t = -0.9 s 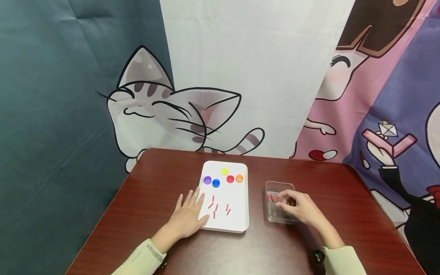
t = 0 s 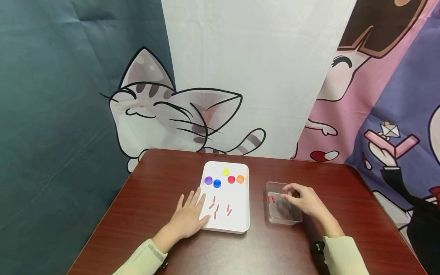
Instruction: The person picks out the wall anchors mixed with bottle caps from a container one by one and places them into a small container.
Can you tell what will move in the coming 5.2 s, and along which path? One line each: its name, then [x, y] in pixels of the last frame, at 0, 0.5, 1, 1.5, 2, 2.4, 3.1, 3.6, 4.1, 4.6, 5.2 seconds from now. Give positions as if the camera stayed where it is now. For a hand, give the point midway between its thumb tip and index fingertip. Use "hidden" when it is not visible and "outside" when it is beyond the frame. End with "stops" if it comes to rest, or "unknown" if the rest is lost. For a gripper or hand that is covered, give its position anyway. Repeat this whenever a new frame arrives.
right hand: [284, 196] [284, 194] [280, 194] [272, 200] [266, 201] [262, 201] [250, 209] [240, 214] [234, 215] [230, 218] [228, 216]

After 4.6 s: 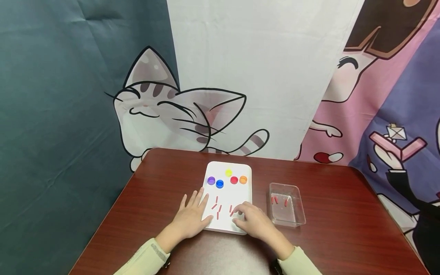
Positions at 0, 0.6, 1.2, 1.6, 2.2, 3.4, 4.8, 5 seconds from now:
small red wall anchor: [232, 213] [232, 213] [233, 213] [234, 212] [234, 212] [242, 201] [265, 198] [269, 198]
right hand: [233, 218] [231, 217] [231, 216] [232, 216] [233, 215] [242, 204] [265, 201] [268, 201]

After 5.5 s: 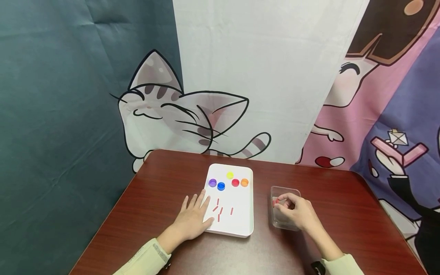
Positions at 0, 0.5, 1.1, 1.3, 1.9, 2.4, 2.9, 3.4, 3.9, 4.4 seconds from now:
small red wall anchor: [277, 202] [281, 203] [282, 204] [282, 205] [279, 219] stops
right hand: [277, 205] [282, 207] [282, 209] [283, 209] [282, 207] [274, 207] [263, 207] [255, 209] [248, 211] [243, 213]

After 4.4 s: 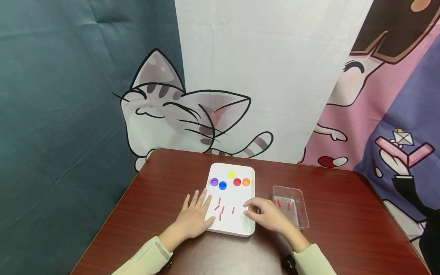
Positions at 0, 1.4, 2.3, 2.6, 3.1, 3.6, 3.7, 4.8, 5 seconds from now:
small red wall anchor: [233, 210] [233, 210] [233, 210] [233, 210] [233, 210] [235, 212] [235, 212] [250, 205] [253, 204]
right hand: [244, 212] [235, 216] [232, 214] [232, 215] [233, 214] [235, 215] [236, 215] [249, 209] [252, 208]

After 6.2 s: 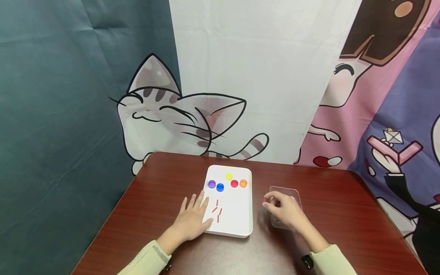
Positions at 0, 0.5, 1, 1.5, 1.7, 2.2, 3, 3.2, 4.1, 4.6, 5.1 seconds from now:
small red wall anchor: [265, 199] [272, 199] [276, 199] [282, 201] [284, 202] [290, 205] [291, 205] [288, 218] stops
right hand: [264, 204] [271, 203] [275, 203] [281, 206] [283, 206] [290, 209] [292, 209] [292, 209] [280, 204] [270, 202] [263, 201]

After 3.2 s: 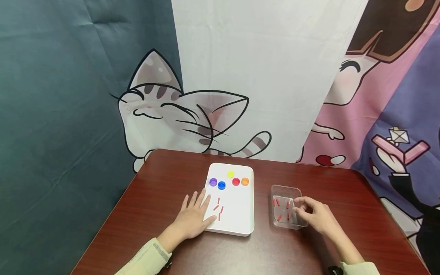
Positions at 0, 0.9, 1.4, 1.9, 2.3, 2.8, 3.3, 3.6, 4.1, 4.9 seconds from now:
right hand: [295, 208] [282, 204] [272, 202] [265, 201] [260, 200] [255, 200] [248, 201] [244, 202] [237, 203] [228, 207]

